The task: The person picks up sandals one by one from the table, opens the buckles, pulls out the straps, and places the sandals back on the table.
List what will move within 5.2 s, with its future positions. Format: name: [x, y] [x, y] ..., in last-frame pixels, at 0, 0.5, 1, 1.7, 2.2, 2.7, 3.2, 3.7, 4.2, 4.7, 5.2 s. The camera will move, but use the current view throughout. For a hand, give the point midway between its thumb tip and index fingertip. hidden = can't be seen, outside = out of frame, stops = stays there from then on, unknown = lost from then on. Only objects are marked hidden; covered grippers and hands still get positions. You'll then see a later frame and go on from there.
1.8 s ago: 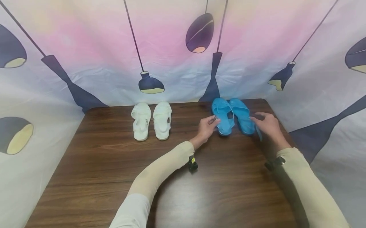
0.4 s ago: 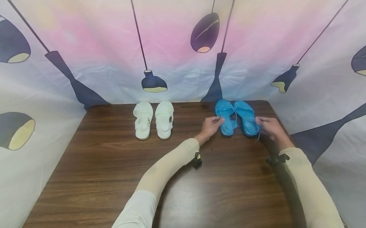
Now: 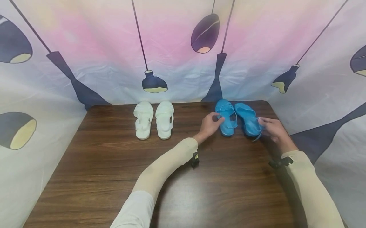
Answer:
blue sandal: [249, 120] [241, 117] [230, 114] [205, 126] [198, 144] [194, 152] stops
left hand: [218, 116] [234, 115] [225, 115] [200, 133] [191, 152] [187, 159] [185, 159] [195, 154] [197, 159] stops

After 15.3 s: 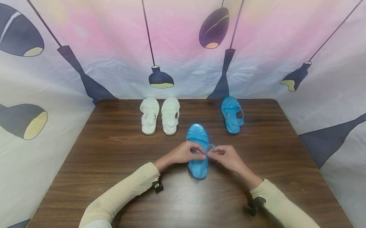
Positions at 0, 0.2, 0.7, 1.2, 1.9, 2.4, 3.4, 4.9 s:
left hand: [201, 157] [201, 157] [200, 157] [201, 157] [195, 154] [193, 155] [195, 156] [193, 149]
right hand: [204, 155] [204, 155] [208, 150] [216, 153] [213, 158] [200, 156] [199, 158] [202, 157]

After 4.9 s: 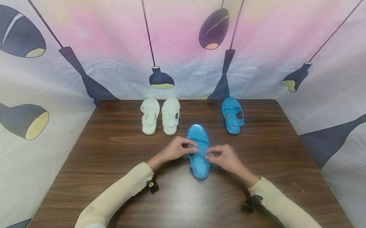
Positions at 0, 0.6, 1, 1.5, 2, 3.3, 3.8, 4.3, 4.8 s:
left hand: [193, 150] [196, 145] [202, 153] [200, 155] [194, 153] [197, 143] [196, 139] [189, 152] [190, 159]

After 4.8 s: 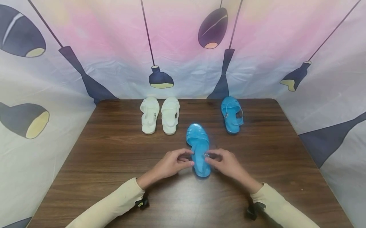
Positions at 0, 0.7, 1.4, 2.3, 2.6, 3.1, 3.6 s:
blue sandal: [200, 150] [200, 150] [201, 150] [208, 130] [209, 123] [210, 115] [211, 115]
left hand: [189, 158] [192, 160] [193, 160] [200, 137] [201, 127] [202, 116] [203, 115]
right hand: [201, 157] [200, 158] [203, 159] [210, 137] [211, 127] [212, 116] [212, 115]

